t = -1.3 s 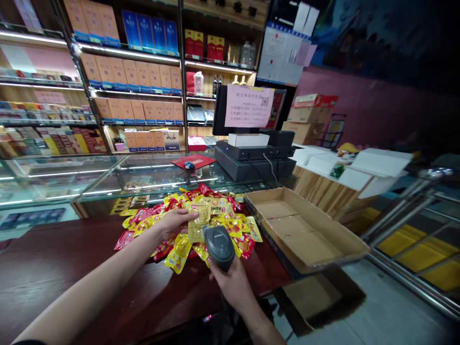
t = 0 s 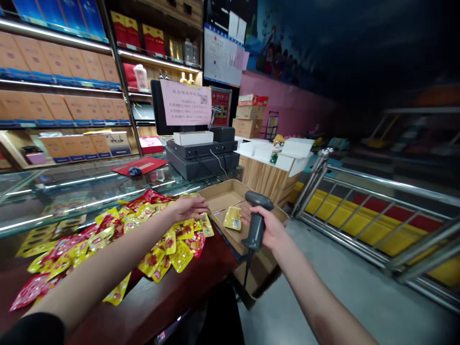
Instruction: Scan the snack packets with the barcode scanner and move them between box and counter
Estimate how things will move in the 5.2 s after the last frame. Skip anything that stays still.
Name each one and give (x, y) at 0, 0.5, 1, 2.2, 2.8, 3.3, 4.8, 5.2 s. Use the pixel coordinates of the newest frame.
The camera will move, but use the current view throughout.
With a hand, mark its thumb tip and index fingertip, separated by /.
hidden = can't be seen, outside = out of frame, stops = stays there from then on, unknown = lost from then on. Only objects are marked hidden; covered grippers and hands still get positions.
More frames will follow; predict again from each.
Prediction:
black handheld barcode scanner: (257, 218) (162, 262) (139, 285) (142, 281) (138, 267) hidden (155, 237) (150, 242)
bright yellow snack packet: (119, 287) (119, 287) (119, 287) (129, 229) (126, 222) (126, 225) (224, 221) (224, 221)
left hand: (206, 198)/(208, 200) (104, 252)/(115, 243) (114, 279)/(116, 263) (133, 228)/(131, 228) (132, 221)/(127, 223) (132, 223)/(127, 225) (126, 251)/(129, 252) (134, 251)/(141, 247)
right hand: (249, 209)/(247, 204) (152, 257)/(147, 250) (124, 285)/(131, 276) (125, 290)/(131, 289) (120, 273)/(126, 276) unknown

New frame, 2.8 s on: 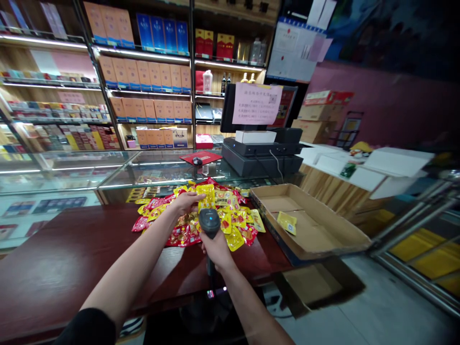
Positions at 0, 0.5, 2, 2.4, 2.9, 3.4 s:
black handheld barcode scanner: (210, 232) hidden (219, 215) (218, 217) (220, 216) (216, 213)
bright yellow snack packet: (206, 196) (206, 199) (292, 221) stops
bright yellow snack packet: hidden hidden (210, 231) (207, 225) (202, 214) (201, 208)
left hand: (208, 197)/(201, 198) (208, 198)/(202, 200) (200, 219)/(199, 220) (206, 220)/(207, 220) (205, 211)/(204, 206) (204, 201)/(199, 197)

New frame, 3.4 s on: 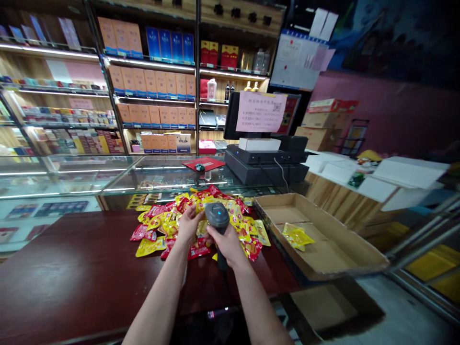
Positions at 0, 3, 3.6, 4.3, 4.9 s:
black handheld barcode scanner: (218, 225) (213, 232) (264, 220) (290, 218) (219, 227)
bright yellow snack packet: (202, 218) hidden (239, 208) (305, 227) (305, 227)
right hand: (207, 226)/(209, 223) (204, 234)/(206, 242) (255, 215)/(254, 211) (281, 213)/(277, 209) (210, 224)/(210, 223)

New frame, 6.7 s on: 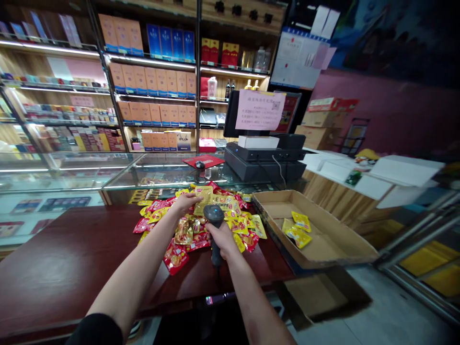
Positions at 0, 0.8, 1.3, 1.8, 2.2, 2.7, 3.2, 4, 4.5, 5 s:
black handheld barcode scanner: (214, 224) (213, 227) (243, 209) (260, 206) (273, 203) (216, 230) (198, 246) (209, 216) (208, 207) (213, 198)
pale yellow snack packet: (203, 199) (204, 201) (219, 207) (275, 205) (276, 209) stops
red snack packet: (175, 257) (175, 257) (175, 257) (175, 257) (175, 257) (175, 257) (175, 257) (194, 220) (183, 199) (196, 193)
left hand: (206, 199)/(203, 197) (205, 200)/(201, 199) (226, 199)/(223, 200) (280, 179)/(281, 189) (250, 183)/(250, 190) (191, 207)/(195, 210) (164, 245)/(164, 240) (197, 217)/(195, 213) (186, 196)/(184, 196) (203, 186)/(200, 186)
right hand: (206, 225)/(207, 227) (203, 226)/(205, 229) (234, 205)/(234, 202) unknown

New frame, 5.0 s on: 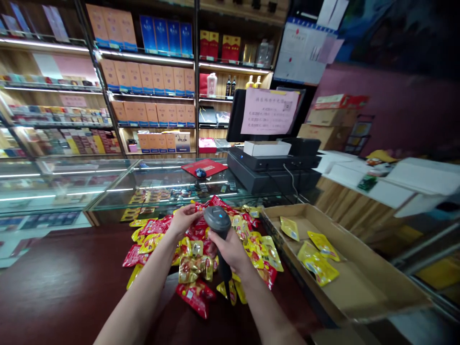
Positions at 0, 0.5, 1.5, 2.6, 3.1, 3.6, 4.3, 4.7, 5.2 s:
black handheld barcode scanner: (218, 231) (225, 229) (354, 266) (231, 257) (226, 268) (227, 261) (232, 244) (229, 246) (222, 251)
red snack packet: (197, 221) (207, 215) (304, 252) (345, 302) stops
shiny gold snack packet: (195, 267) (195, 267) (195, 267) (195, 267) (195, 267) (201, 259) (206, 238) (204, 223) (205, 219)
left hand: (205, 212)/(201, 209) (212, 211)/(209, 210) (291, 212)/(309, 240) (174, 224)/(194, 237) (170, 257)/(184, 257) (195, 277)/(194, 248) (206, 233)/(206, 232) (206, 217)/(202, 217) (208, 214)/(205, 214)
right hand: (207, 231)/(208, 237) (214, 228)/(217, 238) (338, 253)/(332, 245) (220, 257)/(220, 252) (216, 273)/(216, 265) (216, 265)/(217, 259) (223, 247)/(221, 239) (219, 249)/(219, 245) (210, 254)/(214, 262)

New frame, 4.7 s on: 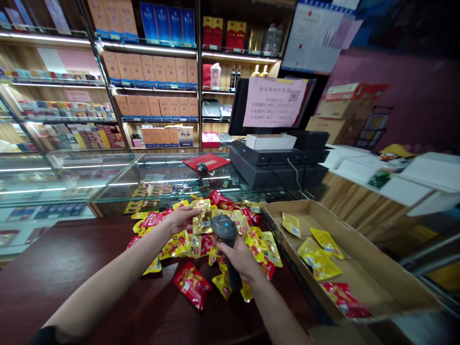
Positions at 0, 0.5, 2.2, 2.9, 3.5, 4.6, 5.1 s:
black handheld barcode scanner: (226, 240) (218, 245) hidden (237, 259) (210, 270) (220, 253) (212, 260)
shiny gold snack packet: (202, 217) (203, 213) (305, 230) (302, 246) stops
red snack packet: (192, 285) (192, 285) (192, 285) (192, 285) (193, 283) (199, 223) (200, 217)
left hand: (203, 211)/(201, 211) (206, 208)/(204, 208) (289, 210)/(293, 221) (208, 233)/(214, 241) (188, 269)/(193, 281) (201, 227)/(194, 225) (203, 221)/(196, 218)
right hand: (215, 242)/(216, 238) (207, 248)/(210, 255) unknown

